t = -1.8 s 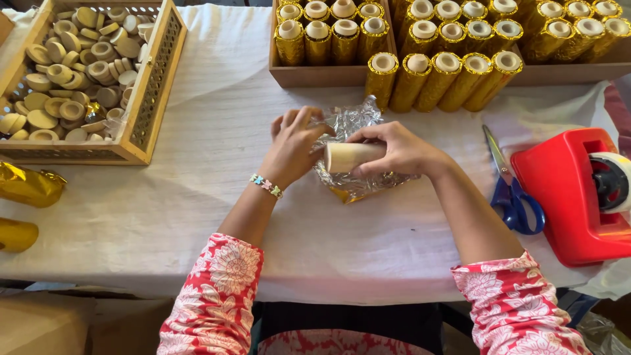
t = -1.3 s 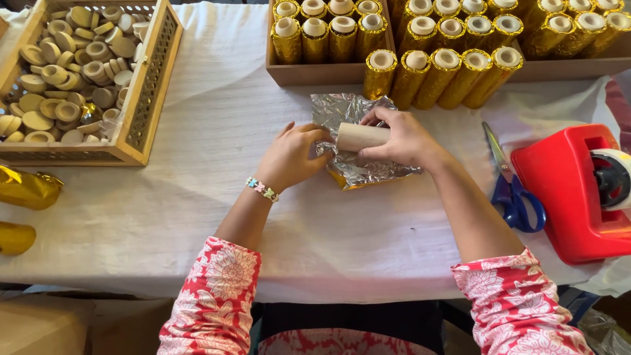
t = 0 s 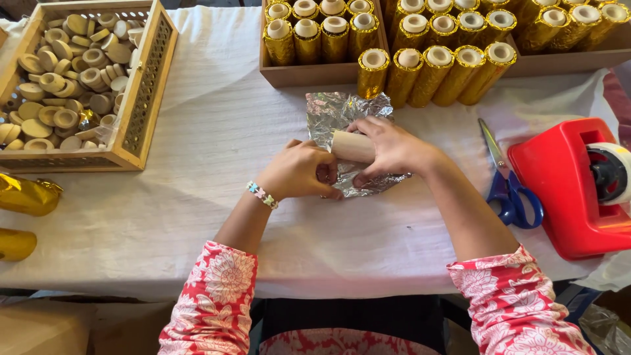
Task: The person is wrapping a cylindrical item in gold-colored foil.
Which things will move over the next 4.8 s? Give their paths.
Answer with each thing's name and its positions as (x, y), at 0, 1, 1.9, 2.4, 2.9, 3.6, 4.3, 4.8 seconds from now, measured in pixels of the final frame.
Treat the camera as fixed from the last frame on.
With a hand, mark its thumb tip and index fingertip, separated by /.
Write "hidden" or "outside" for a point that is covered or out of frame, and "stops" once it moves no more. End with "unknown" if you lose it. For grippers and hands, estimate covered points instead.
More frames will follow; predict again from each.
cardboard tube: (357, 148) (366, 129) (355, 138) (359, 131) (344, 143) (332, 160) stops
gold foil sheet: (350, 136) (359, 163) (353, 159) (343, 159) (347, 127) (344, 124) stops
left hand: (341, 196)/(325, 181) (333, 173)/(326, 157) (326, 170)/(323, 141) (324, 195)/(324, 158) (327, 177)/(318, 132) (307, 191)/(321, 125) (294, 164)/(305, 141) (295, 175)/(315, 144)
right hand: (358, 186)/(349, 132) (359, 150)/(364, 118) (345, 144)/(353, 126) (349, 143)/(366, 118) (336, 149)/(340, 126) (332, 171)/(329, 140) (326, 169)/(327, 147) (326, 171)/(326, 147)

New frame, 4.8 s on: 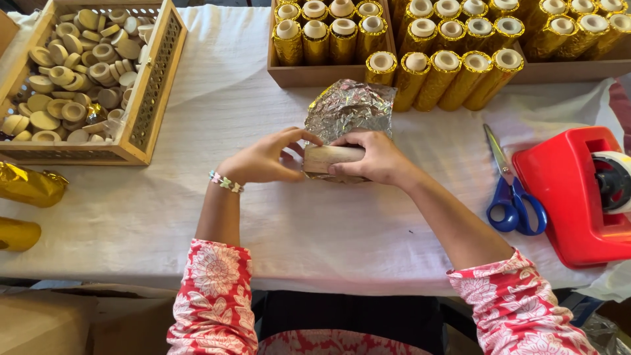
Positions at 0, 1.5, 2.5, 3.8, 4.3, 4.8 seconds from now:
gold foil sheet: (348, 126) (335, 124) (337, 129) (340, 136) (343, 134) (333, 133)
left hand: (302, 175)/(321, 145) (308, 140)/(312, 141) (312, 174)/(321, 146) (316, 156)/(318, 144) (313, 151)/(315, 142) (310, 148)/(311, 142)
right hand: (332, 172)/(333, 148) (343, 172)/(335, 143) (342, 168)/(339, 144) (355, 144)/(353, 137) (382, 133)/(383, 132) (334, 173)/(326, 145)

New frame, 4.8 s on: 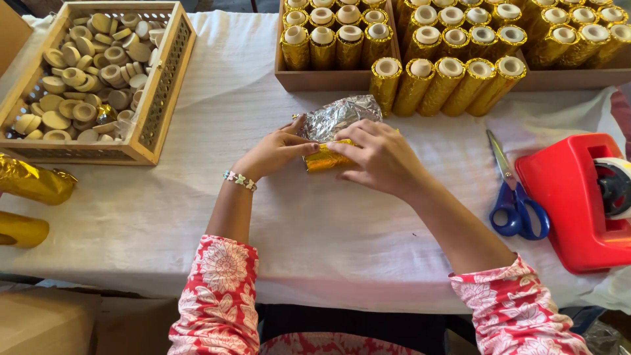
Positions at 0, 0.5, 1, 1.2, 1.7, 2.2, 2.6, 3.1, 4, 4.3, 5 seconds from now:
gold foil sheet: (339, 134) (339, 138) (339, 144) (341, 146) (338, 147) (336, 145) (337, 146) (336, 156) (335, 153) (335, 150) (339, 160)
left hand: (316, 149)/(316, 144) (311, 142)/(320, 145) (314, 160)/(316, 150) (316, 163)/(314, 155) (311, 150)/(316, 150) (309, 147)/(314, 147) (302, 136)/(311, 129) (305, 130)/(309, 136) (314, 168)/(309, 149) (314, 154)/(305, 141) (329, 172)/(329, 145)
right hand: (339, 173)/(333, 146) (343, 176)/(330, 149) (344, 177)/(331, 151) (347, 177)/(334, 151) (342, 177)/(337, 147) (342, 175)/(337, 156) (345, 173)/(336, 150) (346, 181)/(335, 154) (344, 175)/(337, 145) (349, 171)/(342, 140) (352, 178)/(345, 148)

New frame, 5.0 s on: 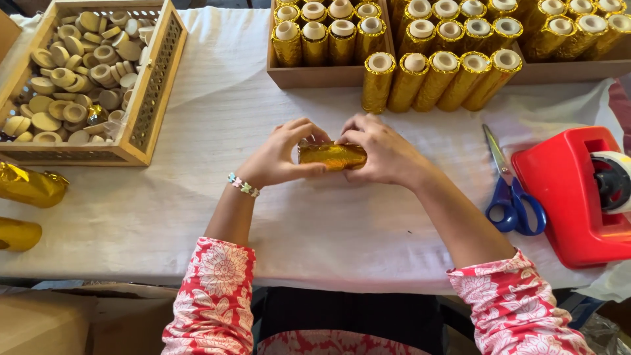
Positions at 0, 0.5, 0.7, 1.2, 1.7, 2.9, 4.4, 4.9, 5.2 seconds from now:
cardboard tube: (334, 157) (333, 146) (332, 142) (337, 159) (333, 147) (336, 154) (356, 146) stops
gold foil sheet: (334, 157) (333, 146) (332, 142) (337, 159) (333, 147) (336, 154) (356, 146) stops
left hand: (324, 170)/(324, 143) (322, 158)/(323, 134) (320, 150)/(324, 130) (320, 172)/(324, 148) (317, 141)/(320, 135) (318, 154)/(325, 144) (331, 162)/(336, 138) stops
right hand: (348, 175)/(341, 144) (347, 166)/(341, 131) (349, 160)/(342, 127) (355, 169)/(346, 145) (350, 145)/(349, 137) (353, 164)/(345, 139) unknown

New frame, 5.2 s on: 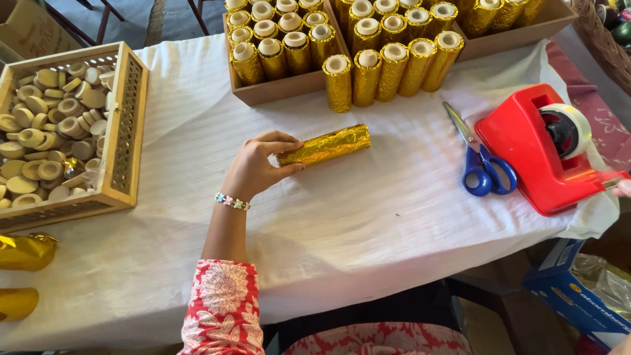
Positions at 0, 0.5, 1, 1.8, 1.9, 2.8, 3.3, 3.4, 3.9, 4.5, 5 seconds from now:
cardboard tube: (323, 146) (320, 147) (320, 152) (313, 156) (312, 156) (319, 154) (318, 153) (317, 153) (308, 156) (298, 127) (305, 143)
gold foil sheet: (323, 146) (320, 147) (320, 152) (313, 156) (312, 156) (319, 154) (318, 153) (317, 153) (308, 156) (299, 125) (304, 139)
piece of clear tape: hidden (575, 222) (395, 189) (302, 148) (300, 150) (303, 154) hidden hidden hidden hidden hidden
left hand: (301, 166)/(302, 143) (297, 168)/(297, 144) (298, 167)/(299, 151) (299, 169)/(292, 159) (299, 169)/(292, 159) (299, 166)/(289, 159) (298, 167)/(289, 159) (298, 168)/(289, 161) (308, 173)/(293, 128) (303, 154)/(287, 128) (308, 168)/(300, 135)

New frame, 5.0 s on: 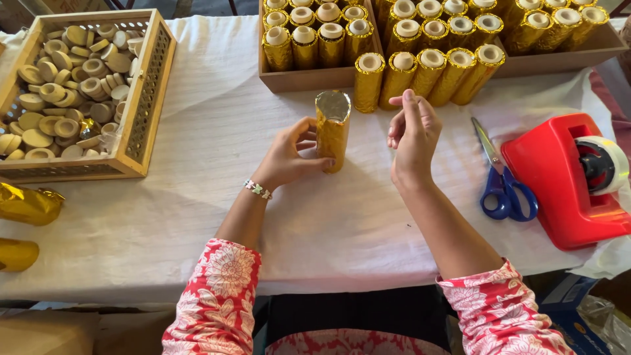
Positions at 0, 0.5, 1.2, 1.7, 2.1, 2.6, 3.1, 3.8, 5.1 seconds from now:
cardboard tube: (332, 136) (330, 138) (329, 149) (329, 151) (332, 151) (330, 150) (330, 151) (334, 145) (327, 150)
gold foil sheet: (332, 132) (330, 134) (329, 146) (329, 149) (332, 149) (330, 148) (330, 149) (334, 144) (327, 149)
left hand: (332, 161)/(328, 127) (312, 135)/(315, 119) (318, 136)/(319, 129) (304, 138)/(315, 129) (319, 148)/(322, 135) (316, 148)/(320, 135) (317, 148)/(321, 137) (313, 162)/(319, 135) (88, 128)/(59, 112)
right hand: (410, 92)/(394, 107) (351, 129)/(345, 122) (349, 141)/(336, 126) (345, 147)/(338, 138) (346, 151)/(334, 138) (345, 146)/(339, 134) (340, 150)/(340, 132) (327, 144)/(339, 122) (314, 156)/(334, 136)

